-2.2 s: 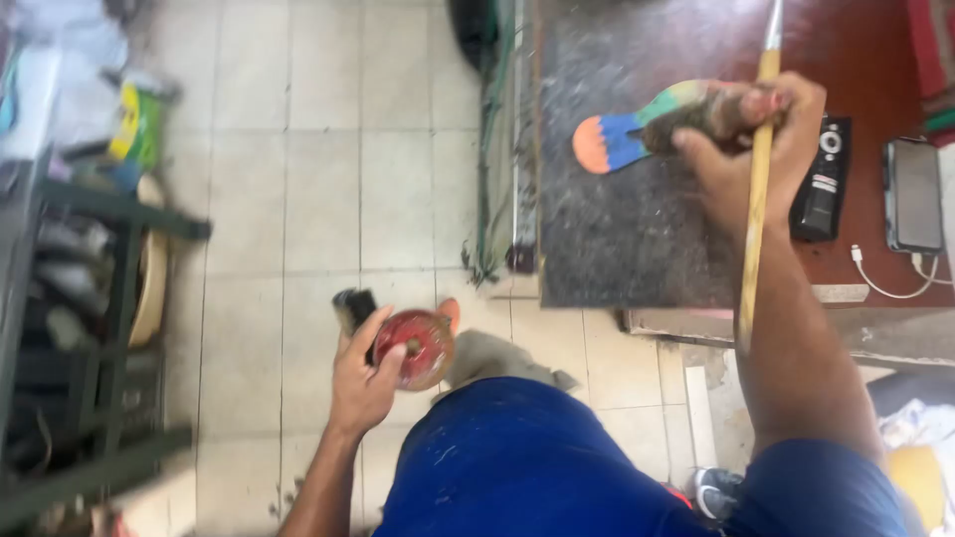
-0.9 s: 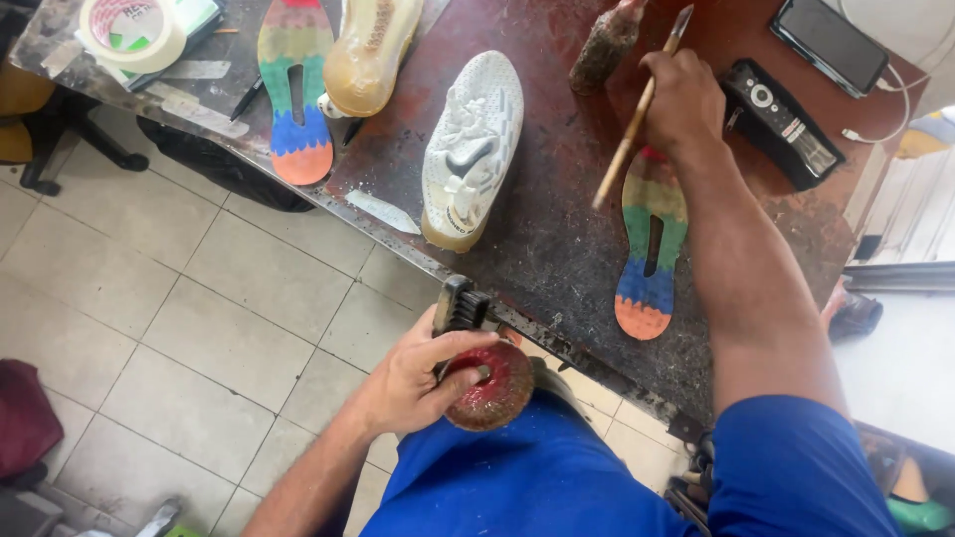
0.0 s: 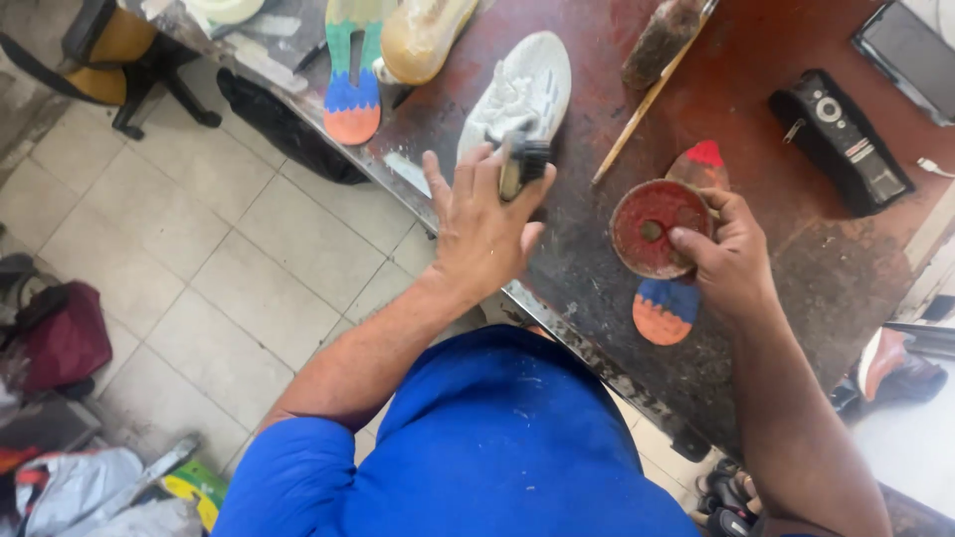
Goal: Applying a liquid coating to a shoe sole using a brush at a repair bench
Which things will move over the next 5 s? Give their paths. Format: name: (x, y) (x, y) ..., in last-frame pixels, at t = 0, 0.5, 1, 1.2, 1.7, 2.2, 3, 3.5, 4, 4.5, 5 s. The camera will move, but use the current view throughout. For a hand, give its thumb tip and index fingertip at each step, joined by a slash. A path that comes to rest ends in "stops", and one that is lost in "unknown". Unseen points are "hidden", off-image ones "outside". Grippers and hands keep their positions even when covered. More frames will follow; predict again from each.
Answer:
multicolored shoe sole: (680, 239) (680, 239) (680, 239) (680, 239) (698, 248) (724, 402) (714, 387) (703, 386) (708, 391) (711, 389) (724, 389)
small red bowl: (660, 230) (558, 110) stops
wooden scrub brush: (519, 164) (377, 82) (472, 191) (555, 313) (779, 534) (820, 503) (832, 473) (727, 383) (849, 518) (695, 440) (673, 371)
white knit sneaker: (515, 112) (471, 71) stops
left hand: (535, 229)/(552, 174) (434, 146)/(418, 90) (464, 291)/(515, 220) (460, 344)/(555, 300) (700, 299)/(725, 251) (656, 405)/(692, 397) (641, 382)/(651, 369) (632, 376)/(649, 367) (630, 379)/(648, 369) (633, 381)/(641, 363) (595, 363)/(623, 352)
right hand: (679, 230)/(699, 193) (571, 94)/(587, 91) (465, 267)/(481, 219) (530, 349)/(538, 329) outside (809, 522)/(842, 518) (815, 494)/(837, 495) (708, 405)/(720, 396) (819, 535)/(848, 532) (680, 472)/(695, 459) (656, 398)/(676, 391)

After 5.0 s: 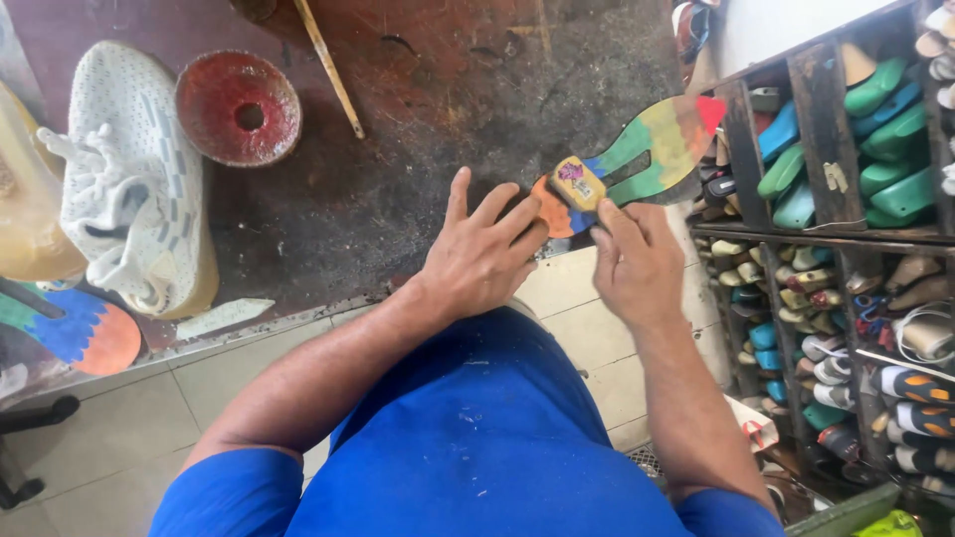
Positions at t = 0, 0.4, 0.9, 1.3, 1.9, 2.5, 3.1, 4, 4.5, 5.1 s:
multicolored shoe sole: (634, 161) (633, 160) (635, 168) (638, 167) (652, 161) (631, 182) (633, 180) (642, 183) (648, 167) (636, 173)
wooden scrub brush: (588, 195) (607, 168) (754, 114) (791, 182) (643, 176) (547, 211) (583, 204) (629, 231) (677, 217) (692, 208)
left hand: (533, 259)/(541, 230) (520, 264)/(541, 231) (517, 258)/(541, 232) (521, 263)/(543, 230) (579, 187)/(605, 166) (731, 129)/(682, 94) (724, 131)/(682, 92) (711, 144)/(678, 108) (568, 243)/(574, 209) (567, 236)/(564, 214)
right hand: (598, 230)/(606, 206) (625, 200)/(624, 184) (754, 138)/(768, 129) (761, 223)/(769, 220) (640, 212)/(658, 188) (559, 257)/(550, 233) (586, 244)/(579, 219) (638, 270)/(632, 250) (676, 240)/(681, 230) (694, 234)/(703, 211)

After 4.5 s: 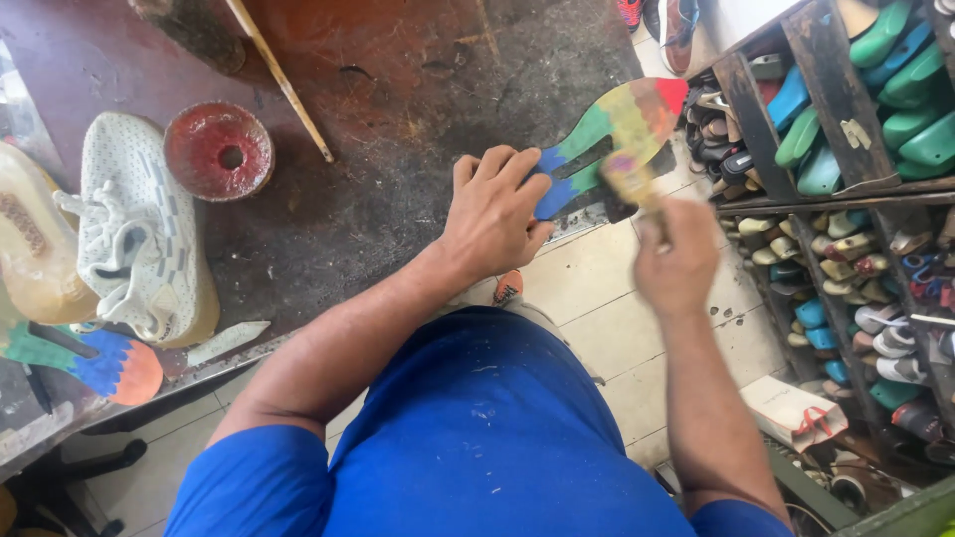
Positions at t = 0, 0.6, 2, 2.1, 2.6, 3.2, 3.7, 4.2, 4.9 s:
multicolored shoe sole: (600, 146) (581, 154) (546, 169) stops
small red bowl: (219, 151) (219, 151) (219, 151) (219, 151) (219, 151) (299, 160) (498, 16) (512, 16) (512, 16)
wooden scrub brush: (639, 191) (644, 178) (278, 37) stops
grimy glue bottle: (197, 33) (197, 33) (197, 33) (162, 2) outside outside outside outside outside
left hand: (538, 231)/(536, 197) (531, 224)/(525, 203) (266, 377)/(257, 376) (244, 369)/(237, 370) (256, 247)/(223, 210) (307, 201)/(317, 200) (494, 74)/(498, 63) (395, 239)/(378, 222) (381, 252)/(356, 245)
right hand: (647, 214)/(651, 204) (656, 205)/(663, 180) (176, 70)/outside (163, 62)/outside (488, 20)/outside (510, 17)/outside outside outside outside

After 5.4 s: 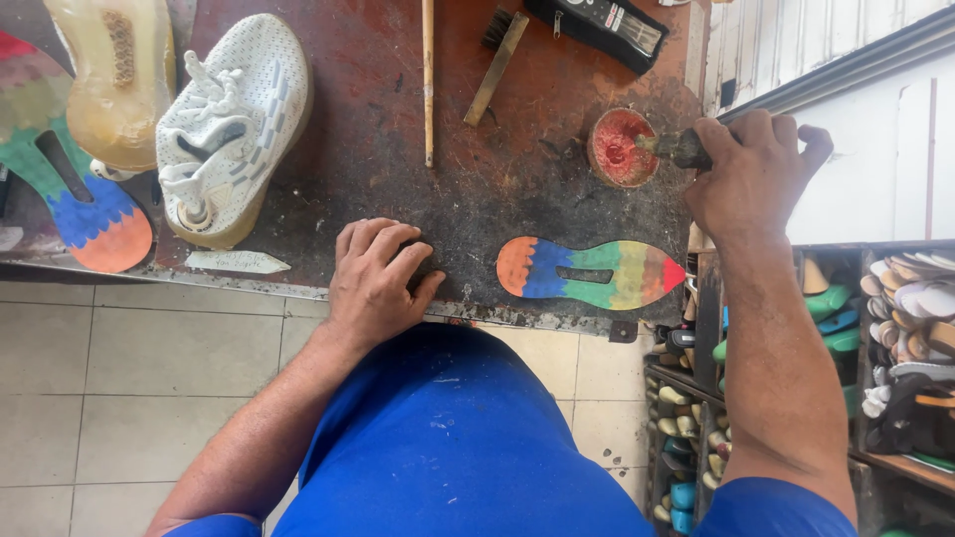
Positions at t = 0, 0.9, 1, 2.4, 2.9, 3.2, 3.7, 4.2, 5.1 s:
long wooden paintbrush: (428, 81) (428, 81) (428, 81) (753, 345) (716, 295) (732, 289) (787, 308) (814, 201) (783, 138)
grimy glue bottle: (692, 149) (448, 31) outside (354, 9) stops
left hand: (440, 269)/(425, 254) (287, 322)/(275, 319) (269, 333)/(262, 328) (489, 320)/(494, 282) (522, 324)/(502, 285) (526, 317)/(507, 285) (568, 307)/(567, 274) (561, 305)/(564, 281) (560, 305)/(562, 279)
right hand: (718, 174)/(698, 133) (425, 55)/(443, 17) (343, 14)/outside (762, 356)/(764, 342) (732, 296)/(742, 286) (747, 290)/(752, 282) (790, 292)/(827, 301) (828, 201)/(815, 184) (695, 143)/(704, 132)

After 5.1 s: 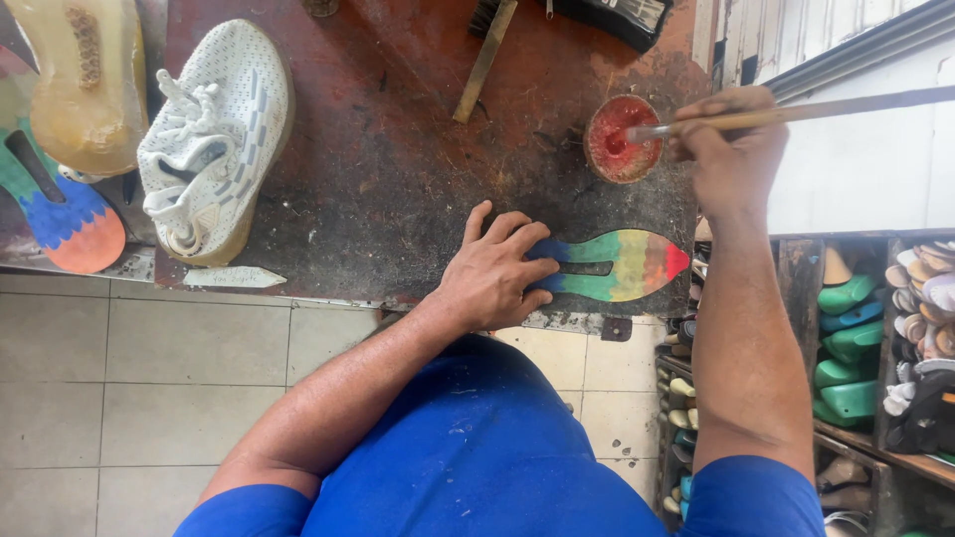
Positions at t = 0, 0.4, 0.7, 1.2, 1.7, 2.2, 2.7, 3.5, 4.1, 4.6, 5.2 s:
long wooden paintbrush: (791, 115) (801, 148) (804, 197) (842, 271) (822, 302) (818, 323) (817, 347) (815, 366) (822, 371) (817, 331) (814, 376)
right hand: (693, 123)/(702, 111) (715, 128)/(731, 137) (758, 131)/(727, 152) (772, 251)/(803, 249) (717, 260)/(741, 263) (702, 277)/(723, 284) (713, 279)/(734, 291) (697, 285)/(716, 301) (713, 277)/(725, 290) (692, 244)/(707, 255) (699, 275)/(705, 289)

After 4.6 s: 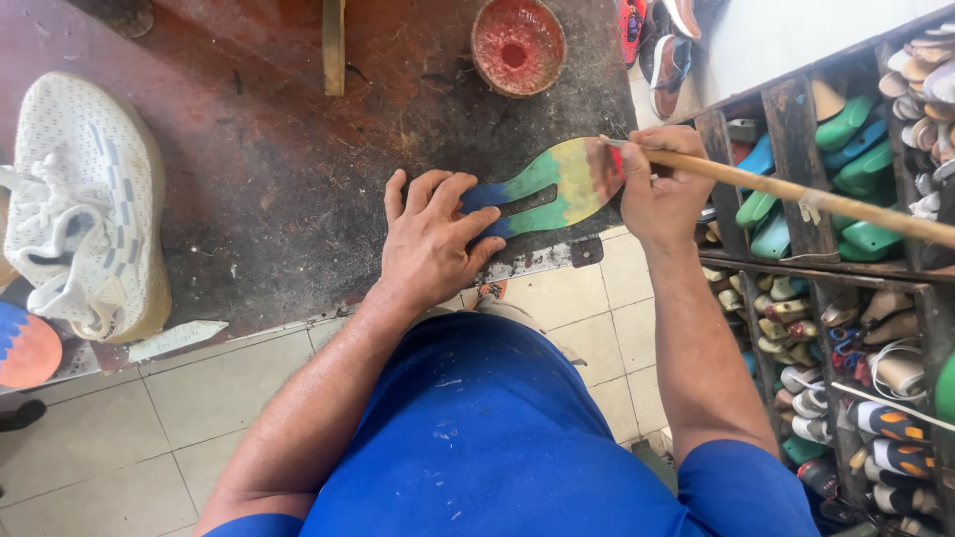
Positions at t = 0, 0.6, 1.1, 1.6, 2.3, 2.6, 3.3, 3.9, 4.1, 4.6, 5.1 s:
long wooden paintbrush: (783, 188) (794, 237) (765, 101) outside (712, 83) (745, 4) (749, 174) (730, 163) (735, 146) (743, 142) (739, 126)
right hand: (628, 139)/(646, 145) (648, 170)/(658, 183) (660, 77)/(653, 79) (548, 34)/(545, 25) (678, 16)/(627, 34) (682, 0)/(681, 18) (604, 157)/(638, 155) (589, 148)/(615, 145) (623, 145)/(647, 140) (626, 145)/(652, 139) (638, 153)/(664, 136)

